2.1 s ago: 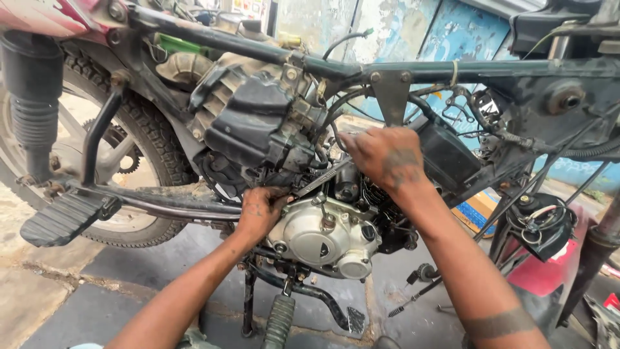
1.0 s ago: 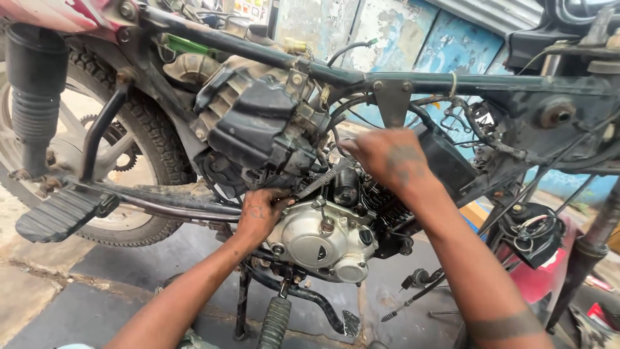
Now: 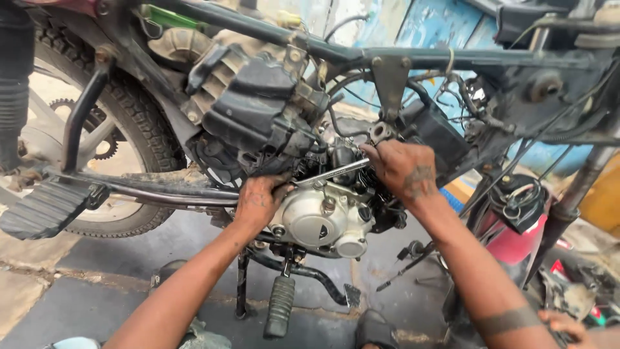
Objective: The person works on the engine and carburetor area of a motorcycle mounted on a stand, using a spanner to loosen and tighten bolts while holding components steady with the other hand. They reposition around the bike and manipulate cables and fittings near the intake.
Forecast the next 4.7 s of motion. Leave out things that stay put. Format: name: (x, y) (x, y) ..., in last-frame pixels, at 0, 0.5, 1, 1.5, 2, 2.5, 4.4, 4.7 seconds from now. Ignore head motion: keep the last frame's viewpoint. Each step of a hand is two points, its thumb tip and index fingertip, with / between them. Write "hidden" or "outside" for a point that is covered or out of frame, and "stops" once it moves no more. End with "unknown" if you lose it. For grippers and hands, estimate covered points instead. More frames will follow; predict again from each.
steel ring spanner: (334, 173) (317, 152) (323, 153) (331, 171) (304, 152) (313, 155) (341, 146) (337, 150)
left hand: (291, 185)/(288, 174) (282, 182)/(281, 176) (283, 182)/(282, 176) (287, 182)/(285, 176) (284, 182)/(281, 178) (285, 182)/(284, 178) (400, 143)/(362, 126) (446, 148)/(404, 144)
right hand: (362, 147)/(387, 159) (319, 117)/(347, 117) (322, 113)/(345, 127) (360, 151)/(381, 163) (300, 125)/(329, 120) (310, 123)/(336, 115) (518, 320)/(510, 305) (442, 298)/(438, 284)

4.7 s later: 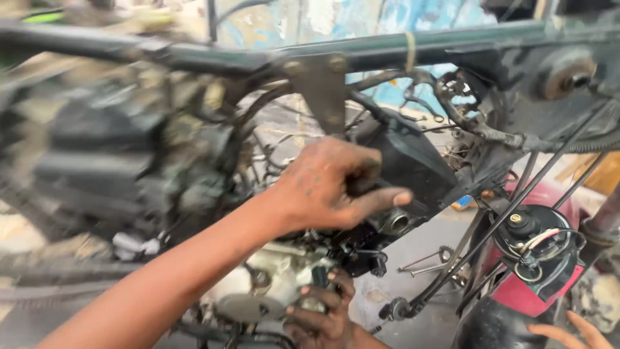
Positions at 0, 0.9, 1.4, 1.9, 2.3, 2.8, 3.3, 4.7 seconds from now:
steel ring spanner: (228, 224) (229, 231) (198, 236) (231, 237) (237, 241) (238, 244) (231, 244) (258, 205)
left hand: (403, 199)/(346, 191) (194, 263)/(190, 244) (215, 249)/(162, 221) (216, 241)/(142, 216) (219, 240)/(113, 213) (230, 238)/(141, 212) (230, 245)/(146, 216) (225, 241)/(157, 226)
right hand: outside/(437, 334) (267, 220)/(268, 189) (240, 217)/(243, 192) (276, 217)/(287, 199) (270, 223)/(287, 200) (267, 223)/(303, 206) (272, 206)/(306, 214) (314, 178)/(315, 161)

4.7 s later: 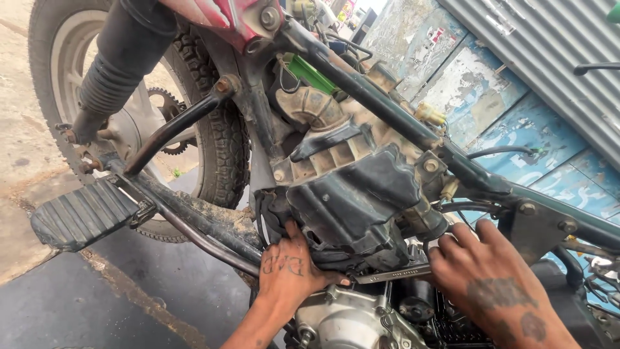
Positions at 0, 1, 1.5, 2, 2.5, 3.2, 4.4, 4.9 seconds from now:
steel ring spanner: (400, 273) (411, 289) (410, 302) (399, 280) (397, 275) (426, 266) (469, 302) hidden
left hand: (346, 283)/(289, 233) (346, 279)/(284, 220) (349, 277)/(287, 216) (350, 287)/(285, 221) (351, 282)/(292, 223) (398, 211)/(352, 176) (398, 54)/(319, 31) (348, 28)/(278, 33)
right hand: (451, 277)/(457, 263) (427, 305)/(457, 289) (433, 331)/(462, 315) (415, 288)/(445, 275) (419, 266)/(452, 258) (538, 230)/(509, 282) (492, 240)/(484, 275) (481, 253)/(499, 281)

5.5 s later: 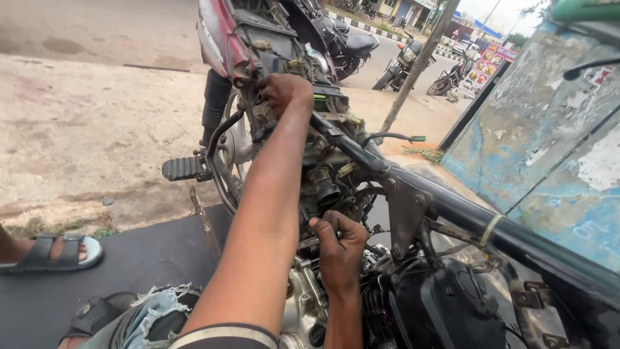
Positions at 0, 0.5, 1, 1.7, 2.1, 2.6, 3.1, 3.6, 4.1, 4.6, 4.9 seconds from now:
steel ring spanner: hidden (317, 246) (317, 243) (294, 246) (289, 245) (284, 233) (276, 225) (265, 220) (260, 227) (276, 223) (282, 219)
left hand: (276, 76)/(264, 84) (284, 75)/(274, 84) (286, 77)/(282, 76) (296, 250)/(294, 231) (289, 247)/(292, 242) (285, 247)/(290, 241) (290, 250)/(297, 243) (290, 245)/(293, 239) (287, 251)/(294, 245) (291, 250)/(296, 244) (290, 244)/(293, 239)
right hand: (315, 218)/(334, 243) (332, 253)/(344, 282) (360, 255)/(353, 274) (358, 243)/(338, 275) (349, 221)/(335, 252) (339, 193)/(327, 221) (321, 182)/(316, 212) (289, 170)/(295, 203) (296, 172)/(295, 205) (325, 166)/(320, 205) (325, 163)/(317, 191)

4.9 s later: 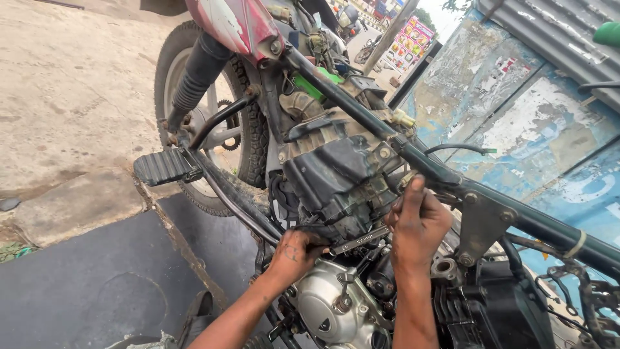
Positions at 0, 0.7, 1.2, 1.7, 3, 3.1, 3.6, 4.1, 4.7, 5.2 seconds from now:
steel ring spanner: (362, 239) (365, 246) (365, 244) (366, 246) (374, 268) (373, 270) (379, 275) (384, 275) (391, 285) (393, 287)
left hand: (325, 249)/(325, 242) (325, 250)/(327, 245) (329, 242)/(326, 233) (355, 217)/(282, 181) (395, 172)/(335, 133) (391, 172)/(332, 135) (416, 177)/(365, 142) (423, 162)/(386, 161) (421, 154)/(383, 154) (421, 152)/(385, 147)
right hand: (418, 180)/(398, 207) (416, 189)/(397, 215) (416, 187)/(400, 222) (405, 186)/(402, 221) (381, 201)/(374, 223) (381, 203)/(378, 226) (386, 208)/(371, 222) (392, 209)/(395, 237) (406, 228)/(411, 255) (422, 246)/(423, 273)

